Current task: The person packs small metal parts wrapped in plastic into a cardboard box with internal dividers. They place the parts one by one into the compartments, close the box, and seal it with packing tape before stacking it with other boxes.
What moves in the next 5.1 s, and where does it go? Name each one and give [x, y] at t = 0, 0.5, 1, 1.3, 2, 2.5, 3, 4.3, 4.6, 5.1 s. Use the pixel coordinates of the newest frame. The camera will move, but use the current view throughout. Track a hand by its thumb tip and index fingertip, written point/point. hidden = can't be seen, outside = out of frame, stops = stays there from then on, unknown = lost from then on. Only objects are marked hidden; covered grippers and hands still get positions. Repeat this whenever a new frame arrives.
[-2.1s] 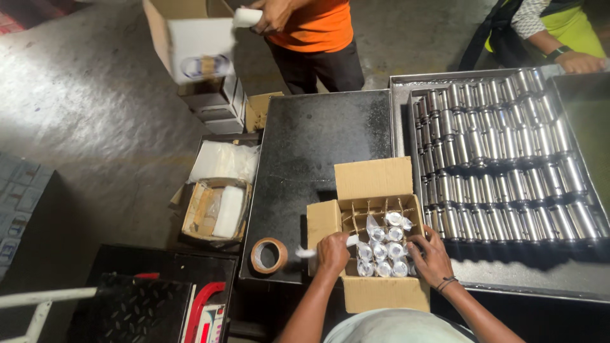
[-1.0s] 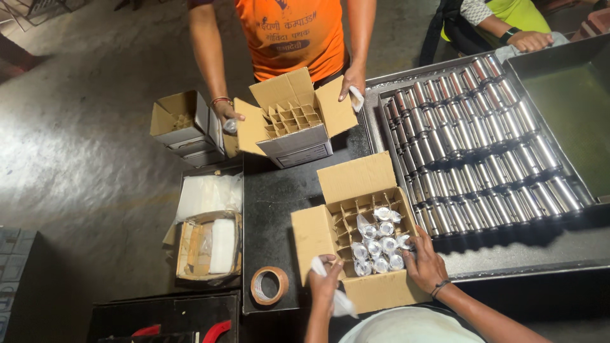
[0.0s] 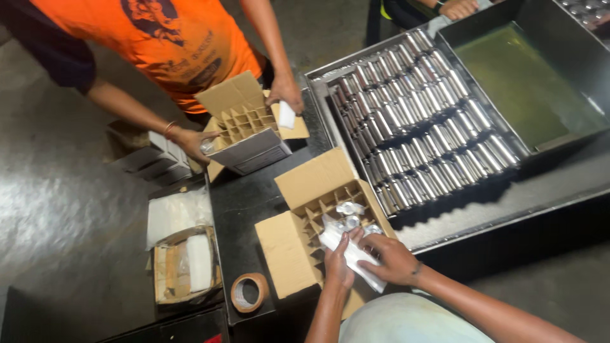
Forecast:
bundle of white plastic bags: [351, 257] [368, 238] [348, 243] [362, 235] [322, 290] [314, 306] [324, 269] [326, 272] [302, 303] [314, 317]
shiny metal cylinder: hidden [507, 152] [499, 149] [413, 228] [359, 242] [313, 263] hidden hidden hidden hidden
shiny metal cylinder: hidden hidden hidden hidden hidden hidden hidden [352, 255] [314, 257] [317, 252]
small clear plastic bag: hidden [384, 247] [377, 239] [379, 229] [371, 236] [320, 262] hidden hidden hidden hidden
small clear plastic bag: hidden hidden hidden hidden hidden hidden [342, 238] [348, 255] [310, 259] [317, 252]
left hand: [346, 237]/[350, 230] [378, 235]/[373, 236] [361, 238]/[357, 244] [373, 225]/[368, 227] [329, 270]/[323, 266] [305, 287]/[306, 277] [322, 249]/[326, 239] [323, 248]/[330, 251] [283, 276]/[293, 283] [302, 289]/[308, 286]
right hand: [364, 265]/[366, 249] [385, 252]/[378, 232] [491, 162]/[512, 155] [427, 221]/[415, 230] [380, 252]/[383, 231] [321, 270]/[316, 262] [347, 229]/[352, 234] [352, 247]/[345, 238] [321, 264]/[312, 252] [316, 263]/[309, 242]

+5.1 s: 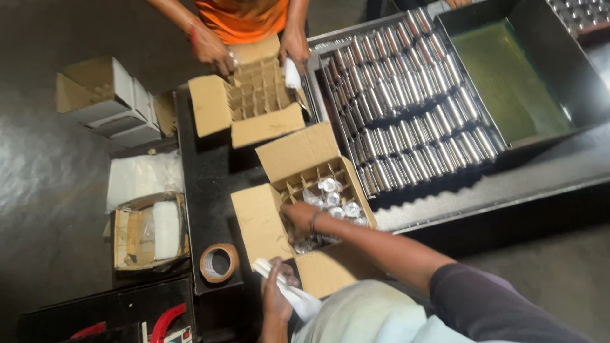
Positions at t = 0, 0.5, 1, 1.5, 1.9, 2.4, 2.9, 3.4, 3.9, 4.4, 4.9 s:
bundle of white plastic bags: [288, 291] [319, 249] [307, 230] [318, 220] [330, 218] [277, 276] [296, 245] [328, 215] [314, 224] [327, 212] [302, 235]
shiny metal cylinder: hidden hidden hidden [418, 134] [346, 211] [284, 226] hidden hidden hidden hidden hidden
shiny metal cylinder: hidden hidden hidden hidden hidden hidden hidden hidden [457, 140] [376, 200] [323, 213]
small clear plastic bag: hidden [314, 212] [340, 206] [342, 202] [336, 213] [284, 226] hidden hidden hidden hidden hidden
small clear plastic bag: hidden hidden hidden hidden hidden hidden hidden [347, 211] [340, 200] [345, 193] [317, 211]
left hand: [278, 263]/[283, 260] [303, 230]/[302, 220] [332, 216]/[329, 220] [331, 209]/[329, 213] [343, 217]/[348, 227] [265, 251]/[269, 252] [281, 231]/[286, 219] [349, 206]/[344, 208] [331, 207]/[324, 205] [337, 204]/[334, 205] [290, 206]/[294, 208]
right hand: [293, 239]/[288, 218] [323, 212]/[325, 213] [364, 207]/[371, 168] [429, 137]/[426, 148] [352, 202]/[351, 196] [284, 228]/[279, 220] [296, 231]/[299, 222] [346, 210]/[337, 197] [444, 150]/[466, 140] [394, 188]/[384, 203] [327, 213]/[321, 201]

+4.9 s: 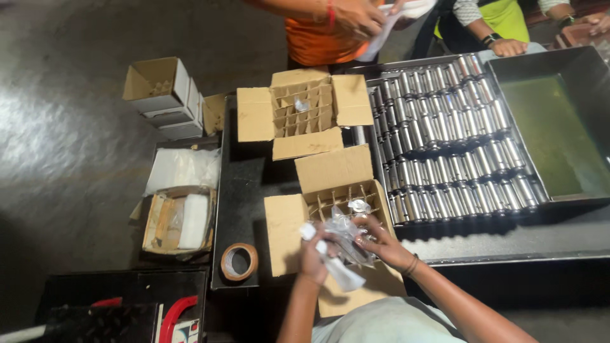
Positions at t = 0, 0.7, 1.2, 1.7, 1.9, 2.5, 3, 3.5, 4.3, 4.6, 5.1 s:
bundle of white plastic bags: [329, 257] [312, 295] [311, 295] [314, 265] [305, 229] [327, 233] [344, 235] [349, 235] [314, 277] [311, 283] [325, 263]
shiny metal cylinder: [355, 240] [312, 224] [307, 221] [305, 211] stops
shiny metal cylinder: hidden hidden hidden hidden hidden [494, 188] [492, 184] [483, 191] [351, 253] [327, 224] hidden
small clear plastic bag: [347, 236] [312, 224] [305, 221] hidden hidden hidden hidden hidden hidden hidden hidden
small clear plastic bag: hidden hidden hidden [323, 233] [335, 246] [349, 238] [362, 233] [371, 233] [342, 251] [327, 224] hidden
left hand: [322, 227]/[325, 229] [300, 263]/[302, 265] [305, 272]/[312, 265] [310, 241]/[314, 231] [320, 227]/[315, 225] [343, 232]/[335, 236] [358, 231]/[353, 233] [365, 232]/[356, 228] [315, 248]/[318, 250] [308, 251]/[309, 256] [313, 243]/[321, 234]
right hand: [357, 241]/[352, 227] [310, 237]/[309, 223] [301, 225]/[302, 213] [332, 227]/[334, 228] [375, 230]/[378, 223] [472, 199]/[500, 189] [481, 190]/[503, 191] [469, 199]/[492, 209] [357, 263]/[357, 246] [327, 230]/[328, 221] [330, 257]/[337, 240]

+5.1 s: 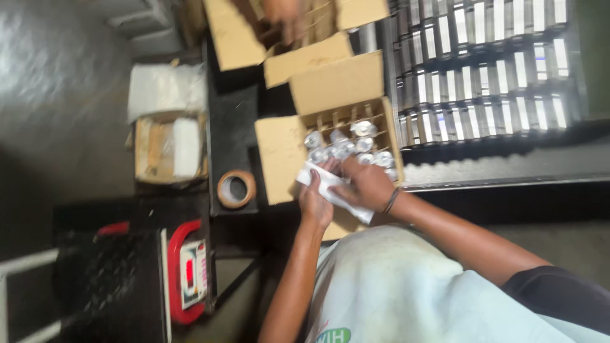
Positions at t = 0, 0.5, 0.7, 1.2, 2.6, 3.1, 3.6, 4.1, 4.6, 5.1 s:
bundle of white plastic bags: [332, 191] [367, 176] [329, 156] [349, 160] [325, 193] [311, 208] [321, 192] [353, 166] [356, 150] [367, 139]
shiny metal cylinder: hidden hidden hidden [419, 144] [353, 175] [325, 132] [325, 126] stops
shiny metal cylinder: hidden hidden hidden hidden hidden hidden hidden hidden [512, 60] [481, 67]
small clear plastic bag: hidden [379, 191] [318, 148] [340, 140] [353, 177] [326, 132] hidden hidden hidden hidden
small clear plastic bag: hidden hidden hidden hidden hidden hidden hidden [372, 185] [374, 150] [383, 135]
left hand: [319, 172]/[327, 162] [387, 164]/[388, 163] [343, 153]/[336, 160] [361, 153]/[352, 147] [326, 165]/[328, 169] [302, 176]/[302, 180] [307, 172]/[312, 161] [368, 152]/[367, 153] [369, 144]/[357, 142] [376, 132]/[368, 137]
right hand: [338, 186]/[345, 169] [384, 177]/[372, 151] [464, 114]/[490, 88] [442, 140]/[419, 147] [357, 163]/[347, 154] [326, 136]/[322, 125] [321, 182]/[327, 167] [371, 170]/[365, 140] [500, 68]/[532, 53] [480, 73]/[480, 91]

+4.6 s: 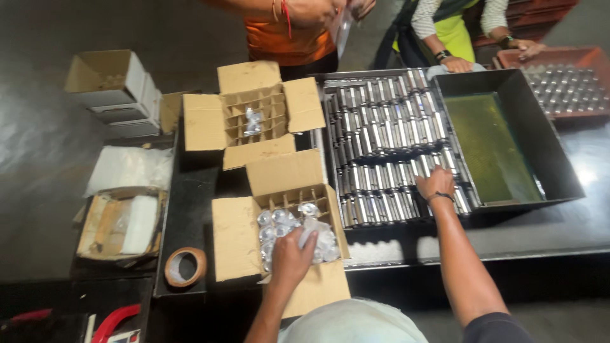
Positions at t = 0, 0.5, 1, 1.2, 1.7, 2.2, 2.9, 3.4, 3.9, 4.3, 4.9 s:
bundle of white plastic bags: [305, 238] [314, 229] [312, 248] [295, 261] [268, 288] [277, 269] [287, 242] [302, 249] [297, 241] [292, 252] [261, 294]
shiny metal cylinder: [426, 169] [405, 172] [326, 233] [311, 244] [278, 212] hidden hidden hidden hidden hidden hidden
shiny metal cylinder: hidden hidden hidden hidden hidden hidden hidden hidden [387, 189] [314, 238] [301, 193]
small clear plastic bag: [321, 238] [327, 225] [307, 223] [308, 242] [278, 212] hidden hidden hidden hidden hidden hidden
small clear plastic bag: hidden hidden hidden hidden hidden [308, 250] [305, 242] [312, 225] [312, 219] [309, 242] [293, 185]
left hand: [316, 233]/[306, 231] [320, 223]/[315, 227] [320, 247]/[320, 241] [297, 234]/[300, 232] [264, 267]/[265, 259] [284, 247]/[287, 242] [302, 239]/[297, 236] [307, 246]/[301, 242] [309, 236]/[302, 242] [304, 241]/[309, 239] [253, 261]/[255, 267]
right hand: [419, 174]/[439, 165] [405, 177]/[408, 190] [333, 244]/[337, 225] [313, 240]/[305, 237] [273, 215]/[270, 185] [306, 226]/[308, 232] [378, 199]/[379, 191] [355, 220]/[363, 188] [396, 192]/[393, 201] [319, 234]/[314, 225] [290, 198]/[298, 182]

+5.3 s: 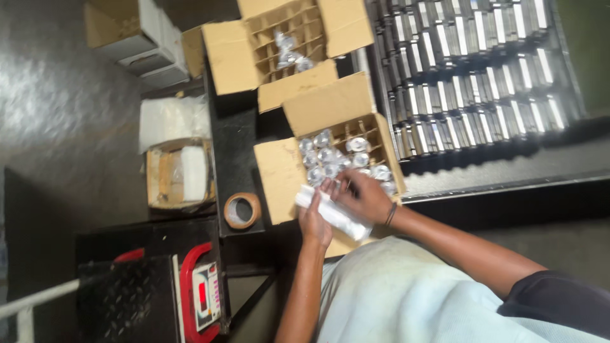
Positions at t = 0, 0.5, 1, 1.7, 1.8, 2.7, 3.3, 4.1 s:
bundle of white plastic bags: [332, 213] [357, 178] [349, 181] [337, 211] [329, 218] [353, 193] stops
shiny metal cylinder: hidden hidden [512, 73] [371, 202] [378, 203] [346, 136] stops
shiny metal cylinder: hidden hidden hidden hidden hidden hidden [525, 76] [378, 183]
small clear plastic bag: hidden [374, 184] [374, 170] [365, 197] [366, 204] hidden hidden hidden
small clear plastic bag: hidden hidden hidden hidden hidden [375, 193] [370, 174] [374, 190]
left hand: [319, 193]/[323, 185] [373, 176]/[373, 182] [364, 175]/[356, 180] [334, 177]/[339, 181] [327, 183]/[332, 192] [342, 178]/[347, 180] [359, 180]/[350, 190] [356, 179]/[362, 188]
right hand: [341, 193]/[342, 179] [376, 187]/[373, 169] [493, 89]/[513, 92] [370, 192]/[360, 187] [387, 212]/[374, 194] [366, 184]/[372, 182] [506, 87]/[546, 66] [374, 179]/[372, 163]

